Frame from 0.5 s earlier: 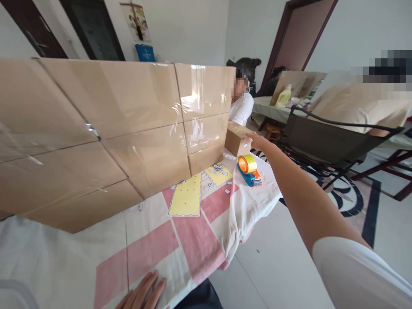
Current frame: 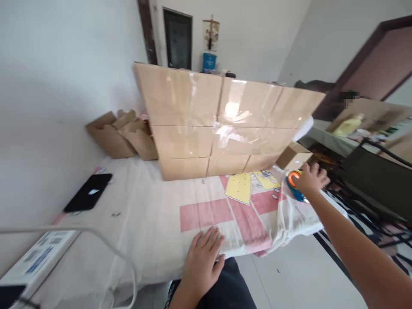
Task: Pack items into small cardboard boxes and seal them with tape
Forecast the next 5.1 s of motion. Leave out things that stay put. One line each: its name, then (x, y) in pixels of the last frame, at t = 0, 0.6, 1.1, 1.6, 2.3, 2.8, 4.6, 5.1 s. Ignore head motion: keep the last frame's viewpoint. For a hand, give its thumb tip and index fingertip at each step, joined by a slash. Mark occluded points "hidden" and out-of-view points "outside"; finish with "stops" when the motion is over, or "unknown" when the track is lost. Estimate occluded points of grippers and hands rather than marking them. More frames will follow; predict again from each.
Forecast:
small cardboard box with notched flaps: (111, 137) (111, 137) (111, 137) (121, 132) (118, 131) (105, 128) (218, 184) (220, 184)
blue snack packet: hidden hidden hidden (140, 135) (137, 134) (129, 133) (219, 221) (284, 167)
left hand: (221, 253)/(227, 237) (216, 260)/(221, 238) (103, 150)/(95, 146) (125, 147)/(106, 141) (113, 141)/(104, 138) (93, 133)/(95, 136) (190, 176)/(191, 179) (191, 178)/(191, 182)
right hand: (292, 174)/(302, 165) (271, 178)/(274, 157) (124, 160)/(124, 146) (136, 147)/(139, 137) (136, 144)/(135, 144) (132, 136)/(130, 139) (221, 225)/(218, 209) (277, 183)/(267, 156)

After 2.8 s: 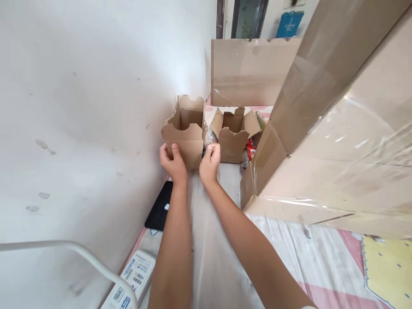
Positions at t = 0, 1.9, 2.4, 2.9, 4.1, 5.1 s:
small cardboard box with notched flaps: (185, 136) outside (392, 293) outside outside outside
blue snack packet: (209, 142) outside hidden (352, 308) hidden hidden
left hand: (175, 144)/(173, 144) (313, 246)/(303, 242) (308, 245)/(299, 244) (307, 243)/(297, 246) outside/(361, 268) outside/(361, 299)
right hand: (211, 146)/(207, 150) outside unknown

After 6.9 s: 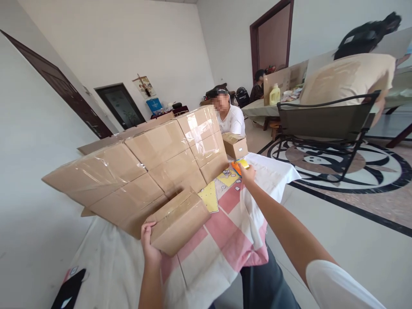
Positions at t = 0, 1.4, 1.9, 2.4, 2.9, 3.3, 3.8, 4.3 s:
small cardboard box with notched flaps: (177, 222) (177, 213) stops
orange and blue tape dispenser with yellow roll: hidden (229, 181) (236, 190) (240, 185) (244, 181) (245, 180) (245, 180) (248, 176)
left hand: (149, 227)/(154, 227) (231, 188)/(223, 182) (239, 197)/(242, 204) (248, 206)/(251, 220) (246, 205)/(252, 216) (246, 205)/(251, 217) (246, 207)/(251, 217) (247, 212)/(252, 212)

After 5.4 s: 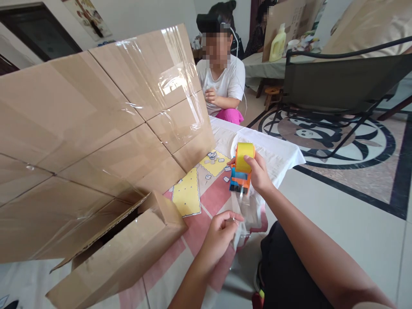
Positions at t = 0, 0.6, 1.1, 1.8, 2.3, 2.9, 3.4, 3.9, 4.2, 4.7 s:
orange and blue tape dispenser with yellow roll: (243, 167) (241, 168) (239, 171) (236, 174) stops
strip of clear tape: (240, 205) (239, 206) (239, 208) (235, 210) (234, 209) (235, 209) (236, 209) (236, 209) (235, 209) (232, 209)
left hand: (240, 222)/(243, 223) (239, 221)/(244, 222) (239, 218)/(241, 225) (235, 216)/(234, 212) (235, 216)/(234, 212) (235, 216)/(230, 208) (235, 214)/(227, 205) (235, 215)/(216, 197) (235, 216)/(214, 195) (229, 212)/(226, 197)

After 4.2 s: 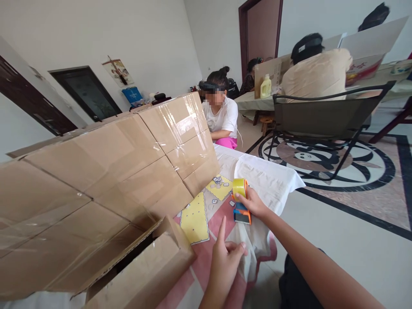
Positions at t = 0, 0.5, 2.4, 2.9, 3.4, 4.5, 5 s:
orange and blue tape dispenser with yellow roll: (241, 200) (242, 198) (243, 198) (242, 197) (243, 196) hidden (235, 214)
strip of clear tape: (243, 234) (240, 234) (238, 230) (233, 235) (228, 228) (230, 235) (227, 240)
left hand: (243, 241)/(221, 220) (237, 236)/(233, 222) (234, 233)/(226, 218) (228, 231)/(225, 224) (222, 231)/(214, 221) (231, 232)/(221, 253) (232, 235)/(229, 249)
right hand: (235, 192)/(234, 195) (242, 185)/(236, 194) (249, 180)/(236, 188) (245, 184)/(242, 193) (247, 187)/(240, 192) unknown

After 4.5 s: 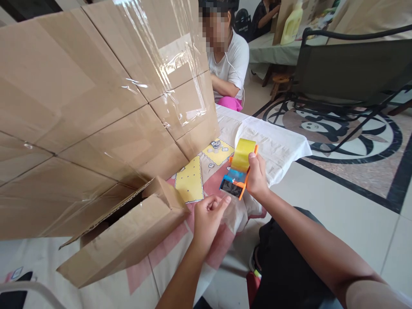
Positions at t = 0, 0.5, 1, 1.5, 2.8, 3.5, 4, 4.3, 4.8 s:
small cardboard box with notched flaps: (124, 235) (124, 235) (124, 235) (124, 235) (135, 241) (133, 232) (128, 227) (126, 232) (125, 234)
orange and blue tape dispenser with yellow roll: hidden (232, 178) (256, 153) hidden (243, 151) stops
strip of clear tape: (226, 197) (222, 203) (217, 202) (205, 213) (109, 224) (135, 211) stops
left hand: (228, 195)/(216, 213) (228, 198)/(224, 209) (219, 199)/(212, 217) (209, 207)/(208, 202) (148, 244)/(104, 226) (144, 236)/(141, 220) (145, 236)/(138, 220) (146, 241)/(138, 224) (146, 244)/(139, 226)

